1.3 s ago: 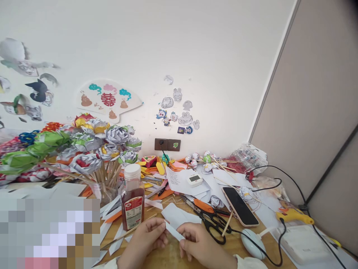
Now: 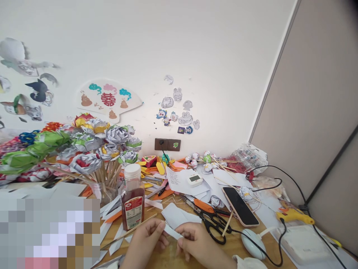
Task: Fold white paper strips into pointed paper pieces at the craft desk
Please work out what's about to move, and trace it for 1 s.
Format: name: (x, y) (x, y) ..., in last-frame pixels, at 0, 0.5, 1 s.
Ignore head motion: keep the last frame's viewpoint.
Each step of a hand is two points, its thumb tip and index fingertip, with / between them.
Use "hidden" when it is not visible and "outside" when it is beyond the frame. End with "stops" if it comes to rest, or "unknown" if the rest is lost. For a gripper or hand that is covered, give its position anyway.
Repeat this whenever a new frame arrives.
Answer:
left hand: (170, 220)/(168, 233) (174, 226)/(170, 236) (174, 224)/(171, 236)
right hand: (179, 242)/(173, 237) (175, 241)/(175, 241) (172, 240)/(175, 249)

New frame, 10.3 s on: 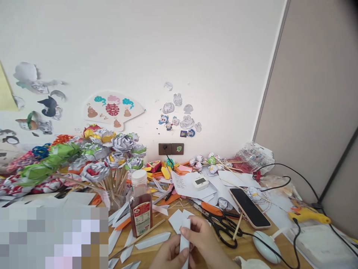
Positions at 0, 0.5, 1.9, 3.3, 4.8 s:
white paper strip: (185, 241) (185, 242) (183, 250) (183, 254) (187, 245)
left hand: (192, 248)/(192, 253) (193, 248)/(191, 253) (187, 236)/(186, 248) (190, 243)/(191, 254) outside/(194, 266)
right hand: (180, 227)/(184, 232) (181, 224)/(186, 234) (180, 227)/(186, 237) (179, 230)/(181, 240) (186, 221)/(186, 228)

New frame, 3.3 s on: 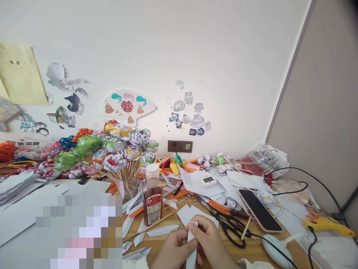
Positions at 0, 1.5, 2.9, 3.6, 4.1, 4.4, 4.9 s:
white paper strip: (192, 245) (195, 237) (193, 221) (193, 215) (185, 221) (185, 220) (181, 220)
left hand: (199, 236)/(199, 247) (210, 268)/(202, 258) (198, 234)/(191, 238) (184, 211)/(181, 219) (186, 215)/(192, 240) (188, 214)/(192, 237) (185, 213)/(187, 231)
right hand: (188, 222)/(190, 232) (195, 215)/(195, 222) (199, 206)/(202, 221) (203, 204)/(201, 196) (193, 223)/(190, 209) (191, 226)/(187, 210) (188, 236)/(181, 218)

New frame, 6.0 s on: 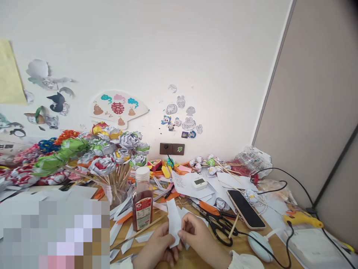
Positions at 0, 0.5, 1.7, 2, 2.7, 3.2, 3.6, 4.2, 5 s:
white paper strip: (174, 222) (175, 219) (176, 221) (175, 221) (173, 240) (181, 245) (178, 240) (177, 243) (180, 248)
left hand: (179, 241)/(181, 233) (184, 239)/(182, 233) (186, 240)/(181, 236) (184, 244)/(182, 235) (174, 218)/(173, 215) (183, 233)/(181, 237) (176, 223)/(174, 235) (177, 225)/(176, 239) (182, 227)/(179, 240)
right hand: (180, 234)/(183, 232) (180, 230)/(183, 225) (182, 236)/(182, 225) (181, 228)/(183, 224) (186, 224)/(177, 219) (182, 227)/(179, 218) (178, 227)/(179, 233) (181, 222)/(178, 229) (180, 229)/(181, 226)

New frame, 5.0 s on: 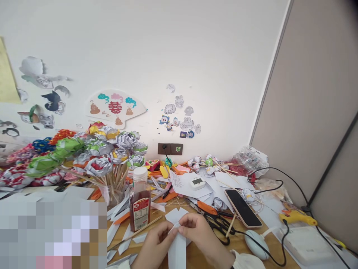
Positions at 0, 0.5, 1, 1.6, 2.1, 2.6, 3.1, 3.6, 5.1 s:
white paper strip: (177, 248) (177, 250) (176, 252) (173, 250) (173, 245) (172, 218) (175, 217) (173, 214) (175, 218)
left hand: (180, 227)/(177, 240) (180, 231)/(178, 243) (178, 229)/(176, 241) (177, 227)/(174, 240) (173, 221)/(170, 230) (174, 216)/(169, 227) (181, 227)/(178, 227) (175, 221)/(173, 221) (182, 232)/(178, 225)
right hand: (178, 229)/(179, 226) (177, 224)/(180, 231) (177, 226)/(177, 231) (178, 235)/(170, 225) (179, 232)/(173, 226) (177, 238)/(169, 226) (175, 230)/(179, 225) (180, 232)/(179, 222) (180, 230)/(180, 222)

